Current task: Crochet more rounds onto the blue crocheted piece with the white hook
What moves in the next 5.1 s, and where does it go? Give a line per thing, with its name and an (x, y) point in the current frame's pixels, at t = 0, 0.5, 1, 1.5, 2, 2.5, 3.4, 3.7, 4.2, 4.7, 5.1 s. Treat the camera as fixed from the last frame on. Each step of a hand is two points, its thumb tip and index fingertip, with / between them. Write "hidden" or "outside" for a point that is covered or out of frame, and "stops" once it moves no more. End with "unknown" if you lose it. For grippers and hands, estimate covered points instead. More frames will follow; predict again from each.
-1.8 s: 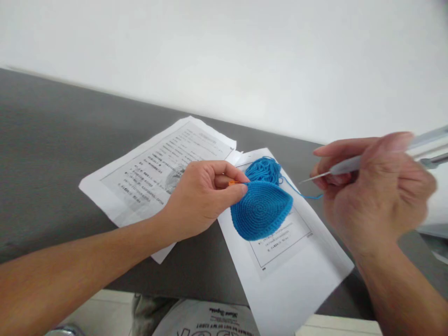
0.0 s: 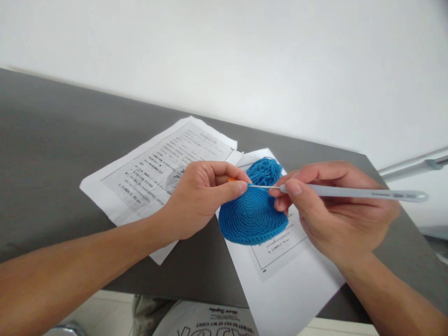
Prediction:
white crochet hook: (342, 192) (338, 195) (323, 188) (303, 186) (302, 188) (305, 187) (303, 190) (303, 190) (302, 191) (301, 192) (297, 192)
blue crocheted piece with orange marker: (251, 216) (252, 217) (255, 214) (258, 209) (259, 210) (262, 208) (262, 213) (262, 214) (262, 217) (261, 218) (258, 218)
left hand: (253, 186)/(250, 187) (253, 186)/(251, 187) (255, 187)/(256, 183) (257, 188)/(260, 172) (260, 196)/(256, 167) (252, 190)/(249, 177) (236, 176)/(231, 176) (233, 174)/(230, 172) (234, 168)/(223, 161) (258, 206)/(261, 179) (265, 208)/(260, 158)
right hand: (284, 180)/(290, 184) (281, 183)/(285, 188) (282, 181)/(286, 181) (273, 183)/(270, 171) (267, 186)/(271, 174) (269, 184)/(272, 169) (265, 190)/(271, 171) (264, 189)/(270, 172) (263, 189)/(268, 173) (265, 193)/(268, 174) (264, 190)/(265, 176)

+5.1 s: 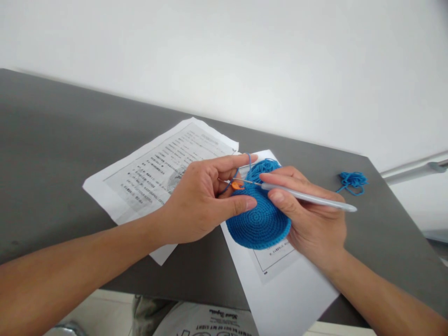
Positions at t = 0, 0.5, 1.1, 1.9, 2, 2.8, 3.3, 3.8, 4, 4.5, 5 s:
blue crocheted piece with orange marker: (258, 219) (259, 215) (258, 215) (255, 216) (255, 216) (253, 212) (253, 211) (254, 221) (254, 222) (254, 218) (250, 214)
left hand: (265, 210)/(260, 160) (267, 216)/(259, 162) (269, 209)/(259, 160) (262, 215)/(255, 136) (263, 215)/(254, 138) (261, 201)/(235, 127) (260, 202)/(235, 126) (264, 204)/(251, 141) (265, 211)/(258, 149) (266, 211)/(259, 150) (261, 201)/(247, 149)
right hand: (265, 191)/(266, 178) (268, 189)/(270, 173) (266, 189)/(270, 174) (267, 196)/(271, 179) (266, 195)/(271, 179) (266, 198)/(271, 179) (266, 198)/(271, 180) (270, 194)/(266, 181) (272, 193)/(266, 180) (270, 192)/(270, 181) (272, 195)/(282, 178)

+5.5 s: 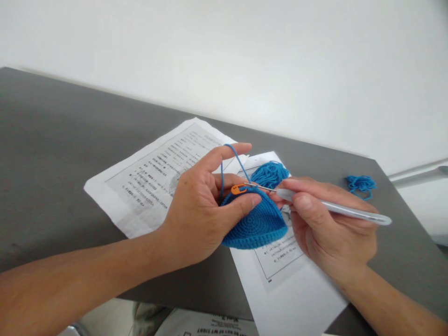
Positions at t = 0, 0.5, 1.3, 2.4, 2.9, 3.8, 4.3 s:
white crochet hook: (319, 203) (321, 204) (338, 217) hidden hidden (307, 285) (328, 294)
blue crocheted piece with orange marker: (255, 221) (252, 221) (250, 219) (256, 265) (242, 262) (229, 246) (234, 246)
left hand: (265, 195)/(249, 150) (261, 195)/(238, 141) (258, 193)/(236, 142) (318, 219)/(272, 144) unknown
right hand: (292, 198)/(288, 185) (291, 202)/(294, 187) (286, 208)/(287, 195) unknown

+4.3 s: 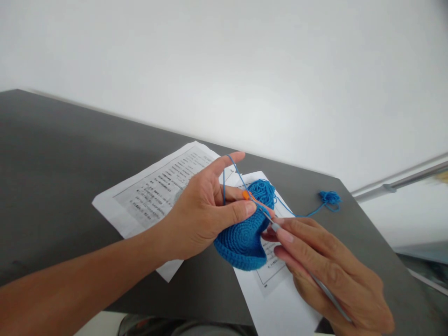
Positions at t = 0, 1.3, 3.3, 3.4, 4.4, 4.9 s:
white crochet hook: (301, 261) (279, 238) (278, 241) (299, 266) (287, 261) (283, 268)
blue crocheted piece with orange marker: (242, 238) (241, 229) (241, 235) (243, 238) (244, 239) (240, 246)
left hand: (273, 207)/(244, 157) (252, 203)/(238, 154) (251, 209)/(229, 142) (254, 208)/(227, 141) (249, 186)/(235, 153) (242, 186)/(201, 130)
right hand: (280, 246)/(274, 237) (289, 260)/(272, 237) (282, 254)/(267, 240) (280, 252)/(271, 239) (265, 249)/(268, 232) (262, 250)/(254, 236)

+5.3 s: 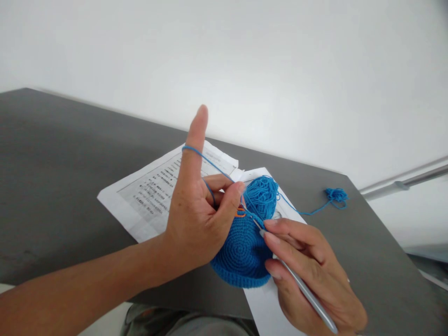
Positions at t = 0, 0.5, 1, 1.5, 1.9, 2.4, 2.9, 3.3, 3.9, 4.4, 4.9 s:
white crochet hook: (287, 266) (295, 267) (295, 265) (287, 253) (288, 251) (285, 254) (290, 255) (292, 252) (325, 233) (310, 227) (312, 238)
blue crocheted piece with orange marker: (242, 252) (246, 255) (245, 250) (243, 239) (245, 237) (245, 236) (246, 240) (249, 239) (282, 231) (293, 239) (281, 244)
left hand: (244, 186)/(199, 113) (248, 186)/(201, 108) (253, 184)/(196, 108) (249, 176)/(211, 128) (247, 177)/(251, 185) (235, 156)/(238, 170) (242, 170)/(242, 179) (252, 175)/(251, 185) (239, 183)/(243, 160) (260, 203)/(271, 174) (252, 195)/(265, 184)
right hand: (264, 260)/(265, 237) (278, 258)/(273, 235) (293, 260)/(282, 238) (266, 246)/(266, 226) (268, 248)/(270, 227) (266, 249)/(264, 229) (270, 249)/(273, 230) (273, 246)/(277, 229) (312, 224)/(315, 213) (312, 220)/(304, 213) (308, 226)/(300, 218)

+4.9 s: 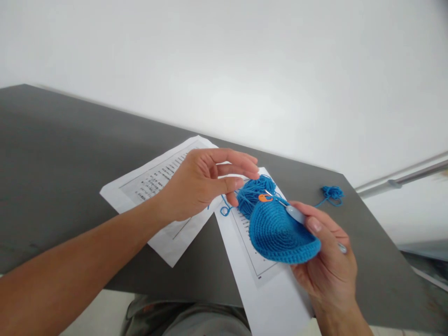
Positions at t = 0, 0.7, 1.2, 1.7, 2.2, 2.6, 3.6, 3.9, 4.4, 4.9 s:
white crochet hook: (309, 225) (307, 228) (309, 231) (311, 232) (307, 236) (304, 239) (287, 246) (293, 241) (298, 236) (296, 231)
blue crocheted piece with orange marker: (281, 232) (273, 232) (278, 241) (280, 239) (273, 248) (267, 246) (251, 233) (255, 233) (259, 230) (254, 218)
left hand: (253, 185)/(265, 174) (217, 187)/(264, 184) (279, 231)/(286, 189) (256, 196)/(272, 169) (257, 189)/(272, 167) (243, 198)/(252, 214) (263, 205)/(270, 207) (260, 206)/(276, 203) (268, 204)/(275, 190) (260, 193)/(267, 179)
right hand: (306, 214)/(298, 207) (301, 221)/(297, 211) (306, 224)/(300, 214) (306, 224)/(300, 213) (302, 231)/(300, 221) (294, 234)/(294, 225) (270, 243)/(270, 222) (274, 235)/(276, 219) (281, 229)/(284, 212) (285, 223)/(283, 208)

